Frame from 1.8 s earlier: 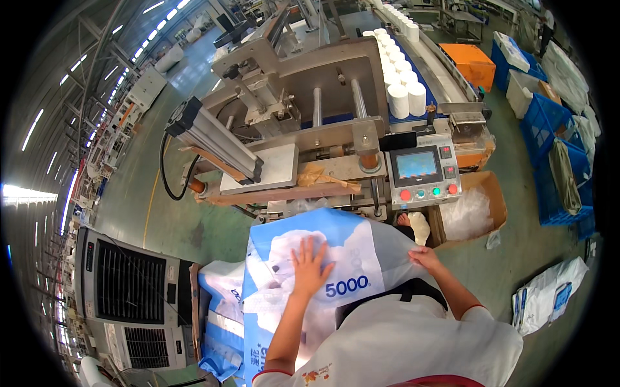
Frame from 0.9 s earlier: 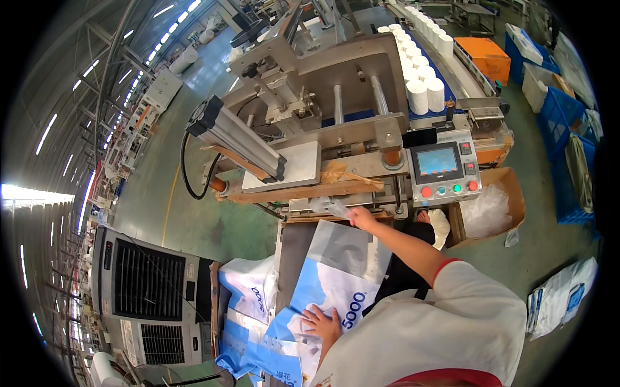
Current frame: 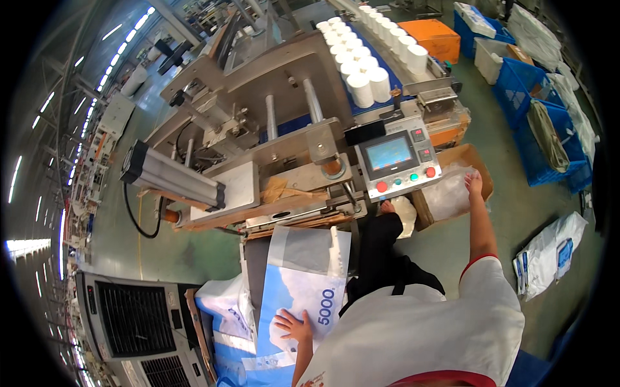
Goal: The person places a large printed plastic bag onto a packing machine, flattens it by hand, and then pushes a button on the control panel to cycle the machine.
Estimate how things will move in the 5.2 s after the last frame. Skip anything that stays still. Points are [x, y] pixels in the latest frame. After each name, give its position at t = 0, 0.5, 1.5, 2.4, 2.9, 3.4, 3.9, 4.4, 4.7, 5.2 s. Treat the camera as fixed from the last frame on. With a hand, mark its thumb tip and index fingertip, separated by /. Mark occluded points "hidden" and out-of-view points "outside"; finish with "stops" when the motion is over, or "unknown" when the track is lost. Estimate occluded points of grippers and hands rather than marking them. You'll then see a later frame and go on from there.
blue and white printed plastic bag: [302, 307] [302, 313] [298, 304] [295, 268] [290, 267] [290, 264] [290, 261] [293, 263] [282, 244] [288, 229]
right hand: [472, 172]/[471, 171] [343, 239]/[343, 233] [337, 240]/[342, 241] [325, 170]/[323, 171] [330, 175]/[310, 168] [311, 170]/[312, 163] [309, 216]/[305, 203] [314, 259]/[306, 242] stops

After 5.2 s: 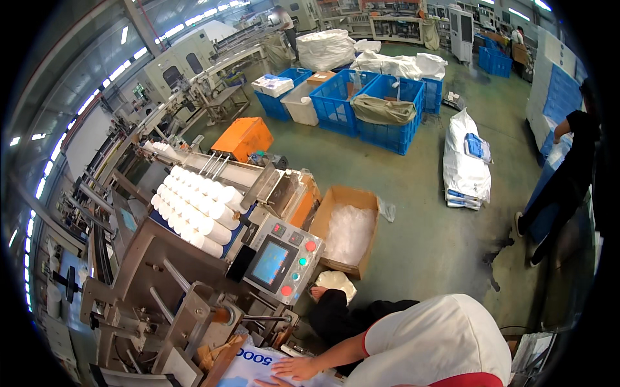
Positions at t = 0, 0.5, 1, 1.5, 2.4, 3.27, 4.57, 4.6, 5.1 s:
blue and white printed plastic bag: [257, 372] [256, 372] [270, 382] [274, 386] outside outside outside outside outside
right hand: [293, 377]/[275, 373] [293, 379]/[275, 373] [295, 377]/[277, 372] [296, 376]/[279, 372] [297, 377]/[280, 372] [315, 373]/[292, 366] [303, 365]/[281, 362] [302, 365]/[280, 362] [294, 382]/[269, 376]

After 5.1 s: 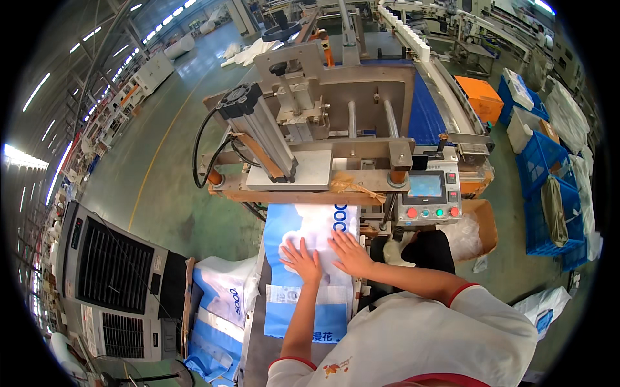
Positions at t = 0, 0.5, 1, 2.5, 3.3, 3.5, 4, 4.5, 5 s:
blue and white printed plastic bag: [310, 261] [309, 269] [308, 274] [305, 291] [304, 309] [301, 306] [294, 314] [295, 321] [299, 305]
left hand: [317, 250]/[301, 239] [318, 228]/[300, 214] [317, 229]/[299, 215] [314, 229]/[297, 216] [306, 243]/[288, 231] [302, 243]/[286, 233] [325, 282]/[305, 271] [331, 278]/[307, 268] [333, 250]/[310, 241]

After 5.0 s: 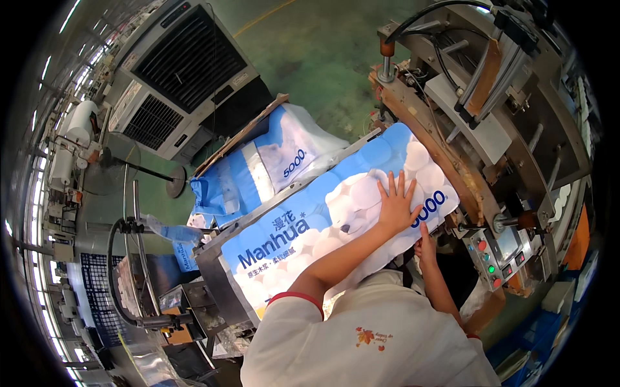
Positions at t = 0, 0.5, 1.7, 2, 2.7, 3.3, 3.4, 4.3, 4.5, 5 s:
blue and white printed plastic bag: [341, 215] [341, 225] [357, 198] [357, 198] [357, 198] [357, 198] hidden hidden hidden hidden
blue and white printed plastic bag: [266, 163] [266, 163] [268, 147] [285, 135] [363, 185] [378, 204] [368, 203] [334, 208] [333, 202] [341, 204]
clear plastic offcut strip: hidden hidden hidden hidden hidden [437, 167] [437, 167] [436, 196] [458, 249] [485, 300]
left hand: [422, 206]/[412, 180] [414, 247]/[415, 224] [309, 137]/[291, 128] [310, 144]/[299, 139] [367, 199]/[355, 203] [403, 227]/[407, 210] [388, 225]/[391, 206] [343, 221]/[328, 207] [354, 215]/[338, 200] [353, 221]/[341, 202]
right hand: [425, 223]/[419, 239] [437, 250]/[425, 261] [419, 264]/[412, 265] [418, 264]/[410, 264] [422, 252]/[416, 238] [438, 255]/[436, 253] [432, 251]/[432, 249] [438, 224]/[433, 225] [469, 287]/[466, 288] [495, 309]/[498, 308]

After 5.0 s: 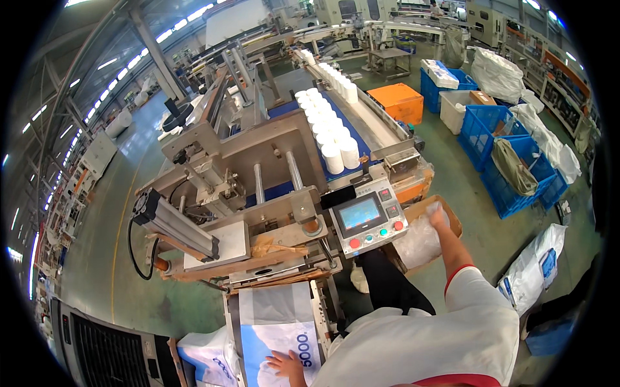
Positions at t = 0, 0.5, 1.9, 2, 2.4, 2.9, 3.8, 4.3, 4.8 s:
blue and white printed plastic bag: [281, 348] [291, 367] [277, 331] [277, 326] [274, 319] [272, 321] [272, 318] [267, 311] [269, 311]
left hand: [293, 349]/[274, 351] [301, 364]/[283, 364] [231, 272]/[226, 276] [232, 269]/[227, 274] [234, 267]/[229, 271] [236, 262]/[229, 267] [232, 258]/[224, 261] [293, 293]/[277, 283] [295, 293]/[278, 284]
right hand: [436, 215]/[437, 210] [323, 290]/[321, 281] [316, 253]/[313, 251] [308, 247]/[306, 245] [297, 227]/[299, 221] [299, 232]/[299, 231] [293, 224]/[291, 219] [326, 283]/[327, 280] [351, 297]/[350, 297]

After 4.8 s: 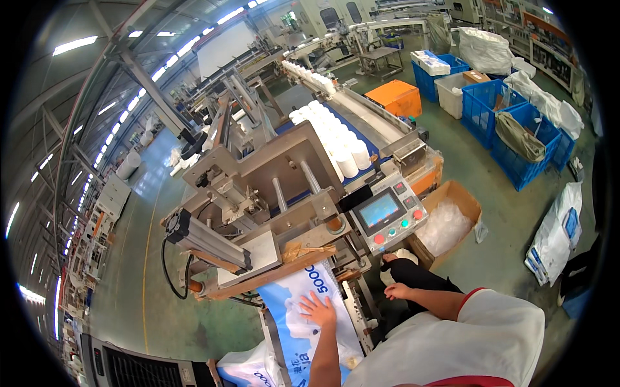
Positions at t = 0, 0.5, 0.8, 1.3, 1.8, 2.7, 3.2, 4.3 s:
blue and white printed plastic bag: [305, 319] [306, 317] [306, 316] [307, 313] [306, 315] [306, 316] [305, 315] [300, 300]
right hand: [383, 293]/[383, 294] [391, 296]/[393, 298] [393, 301]/[394, 302] [393, 303]/[392, 304] [391, 304]/[391, 306] [375, 311]/[379, 312] [456, 377]/[446, 386] [407, 366]/[367, 364]

